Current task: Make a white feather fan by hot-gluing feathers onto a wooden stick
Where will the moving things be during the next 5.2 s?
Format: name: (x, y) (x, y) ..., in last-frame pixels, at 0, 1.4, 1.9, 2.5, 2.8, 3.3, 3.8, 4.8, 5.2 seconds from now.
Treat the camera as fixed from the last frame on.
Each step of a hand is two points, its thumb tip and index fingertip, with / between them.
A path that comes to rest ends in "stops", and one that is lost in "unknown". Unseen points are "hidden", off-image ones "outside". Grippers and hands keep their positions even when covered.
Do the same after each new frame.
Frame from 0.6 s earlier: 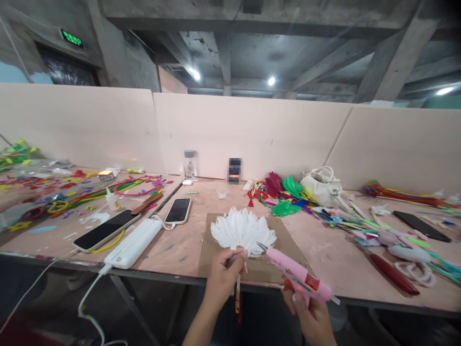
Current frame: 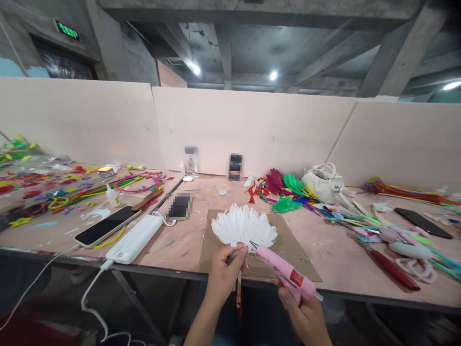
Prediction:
white feather fan with wooden handle: (243, 232) (243, 232) (243, 232) (243, 232) (243, 232) (243, 232) (243, 232) (254, 231) (255, 243)
pink hot glue gun: (285, 271) (287, 270) (287, 270) (343, 249) (344, 249) (350, 252) stops
single white feather: (241, 253) (241, 254) (240, 255) (235, 274) (244, 277) (237, 252) (253, 261) (314, 261) (299, 221)
left hand: (248, 247)/(249, 257) (249, 248)/(249, 259) (250, 250)/(249, 265) (241, 247)/(240, 244) (240, 257)/(248, 250) (244, 254)/(252, 255) (263, 277)/(263, 261) (247, 246)/(240, 237) (244, 245)/(241, 247)
right hand: (280, 287)/(275, 285) (280, 285)/(275, 280) (280, 282)/(273, 282) (335, 249)/(337, 257) (333, 250)/(336, 260) (330, 277)/(330, 263) (273, 281)/(271, 258) (311, 266)/(306, 265) (288, 230)/(288, 231)

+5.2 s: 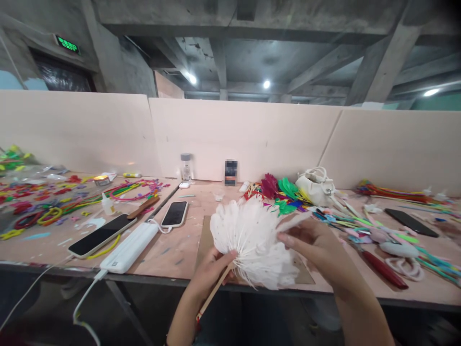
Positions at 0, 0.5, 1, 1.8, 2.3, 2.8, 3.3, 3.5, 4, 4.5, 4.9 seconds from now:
white feather fan with wooden handle: (249, 248) (251, 256) (252, 257) (252, 257) (255, 258) (255, 256) (247, 245) (237, 231) (248, 228) stops
single white feather: (288, 225) (253, 214) (248, 217) (244, 219) (243, 218) (243, 218) hidden hidden hidden hidden hidden
left hand: (238, 250)/(237, 252) (242, 265)/(240, 260) (243, 258)/(240, 261) (241, 255)/(236, 261) (240, 257)/(236, 264) (238, 257)/(236, 262) (236, 248)/(232, 257) (230, 242)/(230, 248) (245, 249)/(246, 245) (235, 234)/(229, 226) (236, 239)/(231, 229)
right hand: (278, 234)/(279, 235) (248, 223)/(247, 219) (246, 226)/(245, 225) (245, 224)/(242, 222) (249, 212)/(244, 209) (250, 206)/(246, 207) (255, 197)/(251, 191) (281, 210)/(289, 204) (246, 247)/(245, 248) (248, 246)/(247, 254) (243, 249)/(250, 264)

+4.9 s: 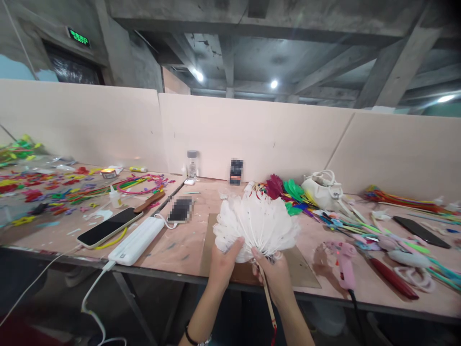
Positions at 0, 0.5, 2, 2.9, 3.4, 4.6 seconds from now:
white feather fan with wooden handle: (256, 231) (257, 233) (259, 235) (260, 238) stops

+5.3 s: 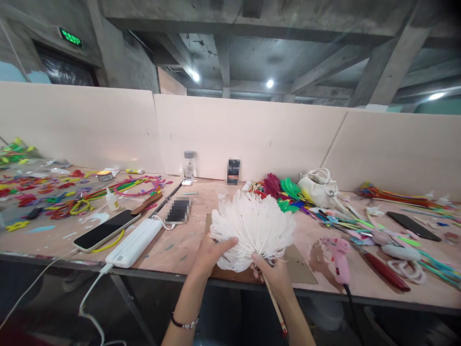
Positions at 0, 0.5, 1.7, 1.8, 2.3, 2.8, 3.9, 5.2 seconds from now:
white feather fan with wooden handle: (252, 232) (255, 237) (257, 237) (254, 233) (263, 232) (251, 227) (249, 227) (250, 223)
left hand: (239, 239)/(236, 229) (241, 242)/(238, 233) (241, 242)/(241, 233) (238, 238)/(236, 229) (225, 226)/(227, 227) (264, 259)/(252, 237) (253, 248)/(247, 247) (252, 244)/(227, 226)
right hand: (251, 252)/(255, 259) (251, 254)/(260, 271) (252, 255)/(259, 267) (251, 251)/(255, 261) (257, 249)/(260, 267) (249, 259)/(252, 236) (254, 248)/(258, 232) (257, 233)/(256, 227)

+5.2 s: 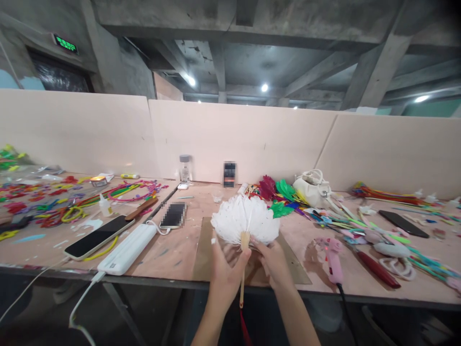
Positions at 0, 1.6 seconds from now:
white feather fan with wooden handle: (245, 226) (244, 239)
left hand: (246, 247)/(222, 230) (254, 271)/(252, 248)
right hand: (252, 236)/(251, 230) (276, 248)/(273, 245)

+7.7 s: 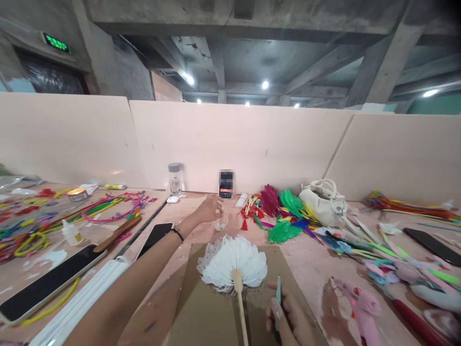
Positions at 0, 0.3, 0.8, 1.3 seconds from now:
small green snips: (278, 293) (284, 292) (285, 300) (282, 300)
left hand: (221, 214)/(221, 215) (230, 219)/(230, 221) (229, 298)/(225, 304) unknown
right hand: (276, 296)/(268, 288) (277, 293)/(271, 290) (269, 294)/(265, 293) (268, 297)/(264, 299)

